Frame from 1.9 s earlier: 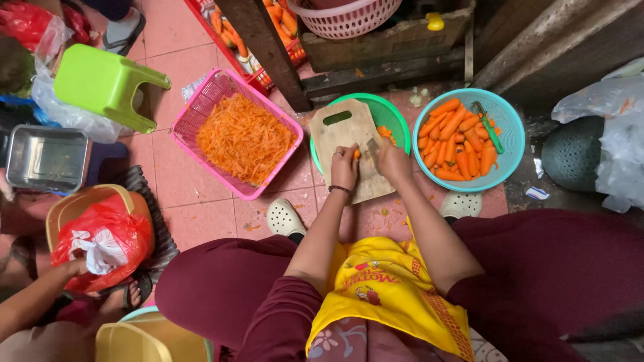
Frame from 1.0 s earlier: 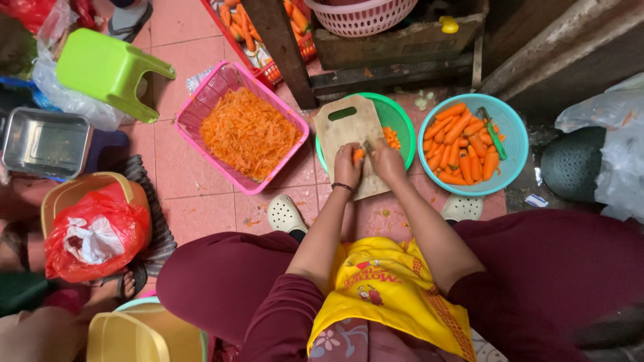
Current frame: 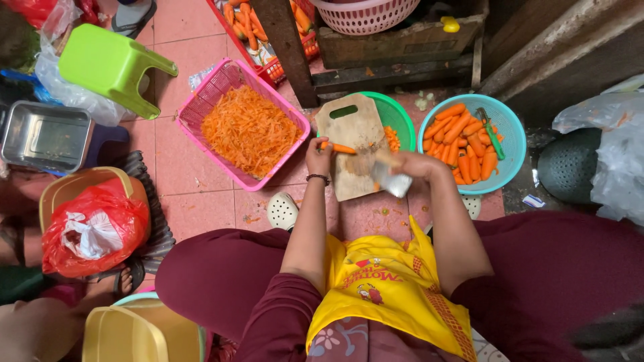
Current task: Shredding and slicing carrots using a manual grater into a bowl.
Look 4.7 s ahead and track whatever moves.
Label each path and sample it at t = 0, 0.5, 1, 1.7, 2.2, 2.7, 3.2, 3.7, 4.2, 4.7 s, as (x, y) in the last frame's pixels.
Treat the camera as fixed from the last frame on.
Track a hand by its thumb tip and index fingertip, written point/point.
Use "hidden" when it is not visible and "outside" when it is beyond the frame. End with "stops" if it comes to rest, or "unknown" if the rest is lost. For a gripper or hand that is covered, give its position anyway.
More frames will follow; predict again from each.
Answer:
cleaver with wooden handle: (390, 177) (391, 142) (360, 148) (365, 150) (360, 146) (366, 154) (362, 153) (362, 158) (377, 159) (364, 155)
slender peeled carrot: (339, 148) (359, 156) (360, 159) (358, 157) (359, 159) (361, 160) (360, 162) (362, 164) (363, 159) (357, 160)
left hand: (330, 144)/(327, 137) (356, 162)/(354, 153) (362, 164)/(359, 156) (357, 158)/(355, 150) (357, 161)/(356, 155) (360, 161)/(356, 155) (360, 162)/(356, 158) (360, 164)/(357, 160) (356, 161)/(354, 157) (357, 160)/(354, 154)
right hand: (392, 172)/(388, 166) (393, 143)/(397, 138) (367, 157)/(366, 148) (370, 161)/(372, 154) (365, 155)/(367, 148) (368, 162)/(373, 150) (367, 160)/(370, 154) (365, 164)/(370, 154) (378, 157)/(384, 146) (369, 163)/(373, 154)

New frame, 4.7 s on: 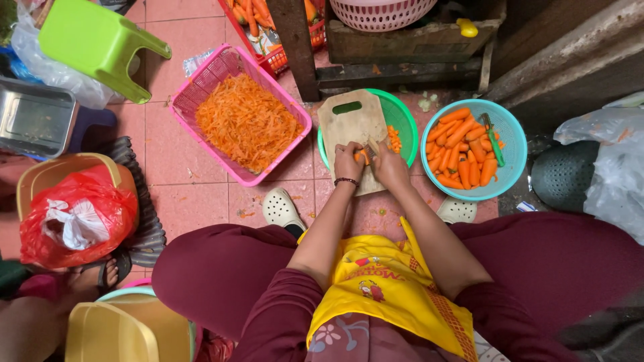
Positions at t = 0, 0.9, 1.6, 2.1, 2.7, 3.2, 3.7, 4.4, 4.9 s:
left hand: (362, 156)/(360, 150) (365, 159)/(360, 154) (363, 166)/(361, 151) (370, 168)/(366, 155) (370, 166)/(365, 158) (368, 166)/(364, 159) (366, 164)/(362, 158) stops

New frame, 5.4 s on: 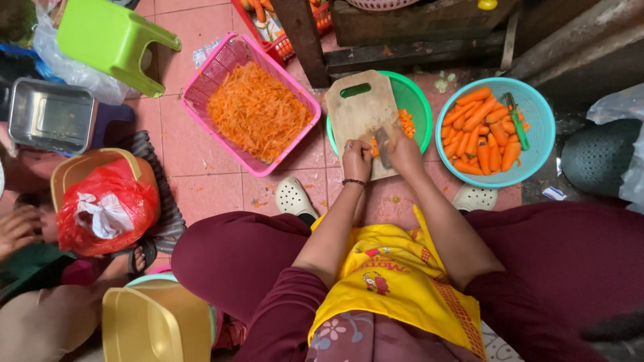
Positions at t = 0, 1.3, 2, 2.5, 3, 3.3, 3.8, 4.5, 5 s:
cleaver with wooden handle: (383, 145) (391, 132) (368, 135) (375, 137) (371, 137) (369, 134) (390, 130) (374, 135) (366, 138)
left hand: (371, 152)/(368, 150) (366, 143)/(366, 136) (366, 142)/(364, 140) (367, 142)/(364, 140) (362, 141)/(361, 135) (364, 141)/(363, 136) (372, 140)/(368, 134) (366, 144)/(362, 140) (364, 143)/(361, 141)
right hand: (389, 142)/(395, 129) (391, 133)/(396, 127) (380, 143)/(375, 135) (383, 147)/(384, 136) (381, 144)/(380, 138) (379, 147)/(376, 136) (395, 135)/(398, 129) (382, 143)/(381, 135) (379, 147)/(371, 134)

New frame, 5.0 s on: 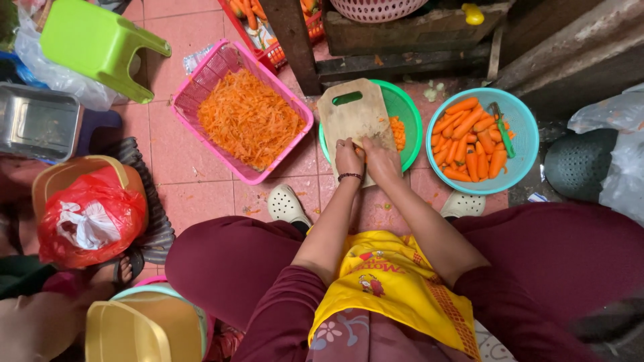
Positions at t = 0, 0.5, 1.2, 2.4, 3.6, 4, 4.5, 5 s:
cleaver with wooden handle: (359, 144) (382, 138) (376, 138) (370, 139) (367, 144) (374, 153) (387, 128) (432, 105)
left hand: (358, 148)/(355, 147) (356, 158)/(373, 139) (369, 158)/(363, 148) (367, 157)/(364, 150) (364, 156)/(361, 154) (363, 153)/(360, 152) (343, 153)/(342, 146) (339, 151)/(338, 145)
right hand: (373, 153)/(364, 140) (390, 143)/(391, 134) (383, 150)/(382, 141) (378, 153)/(377, 137) (376, 155)/(376, 148) (381, 156)/(381, 145) (392, 132)/(397, 121) (429, 119)/(441, 108)

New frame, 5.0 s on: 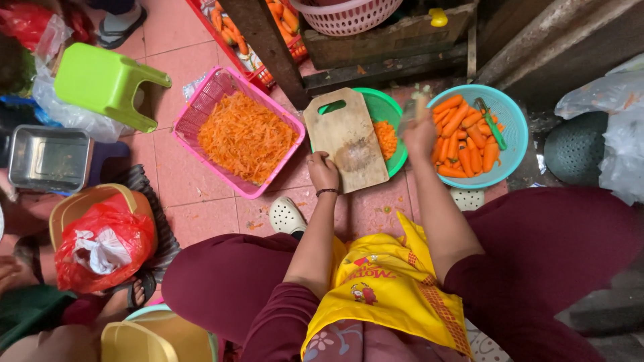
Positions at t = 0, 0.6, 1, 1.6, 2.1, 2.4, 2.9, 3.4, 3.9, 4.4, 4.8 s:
cleaver with wooden handle: (416, 109) (437, 127) (436, 127) (378, 148) (352, 147) (352, 148) (364, 154) (369, 152) (357, 148) (358, 152) (368, 190)
thick peeled carrot: hidden hidden hidden (357, 158) (352, 161) (354, 161) (348, 158) (350, 159) (354, 161) (354, 162) (331, 139)
left hand: (328, 161)/(326, 156) (330, 160)/(310, 150) (334, 162)/(314, 153) (361, 166)/(354, 147) (353, 167)/(351, 157) (355, 166)/(352, 157) (354, 163)/(349, 149) (356, 164)/(352, 153) (357, 167)/(355, 157) (358, 167)/(354, 156) (331, 147)/(323, 135)
right hand: (414, 123)/(425, 111) (438, 125)/(447, 122) (437, 125)/(445, 122) (384, 149)/(385, 136) (361, 156)/(359, 147) (363, 156)/(360, 149) (368, 156)/(370, 142) (373, 155)/(375, 145) (365, 158)/(365, 150) (364, 164)/(363, 154) (373, 192)/(368, 184)

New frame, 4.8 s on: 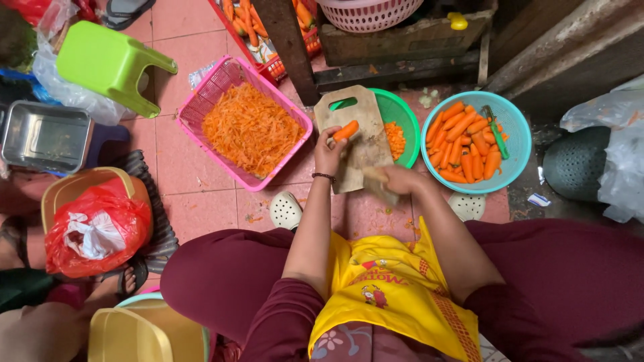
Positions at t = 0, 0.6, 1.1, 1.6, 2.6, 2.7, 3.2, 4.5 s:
cleaver with wooden handle: (379, 185) (377, 140) (358, 141) (363, 147) (359, 143) (360, 144) (362, 143) (365, 146)
thick peeled carrot: (345, 132) (360, 151) (358, 153) (354, 154) (359, 154) stops
left hand: (344, 139)/(337, 127) (357, 160)/(361, 146) (363, 159)/(358, 149) (358, 162)/(352, 149) (360, 158)/(355, 158) stops
right hand: (385, 188)/(380, 180) (382, 150)/(382, 139) (368, 151)/(366, 143) (369, 155)/(373, 148) (371, 158)/(367, 142) stops

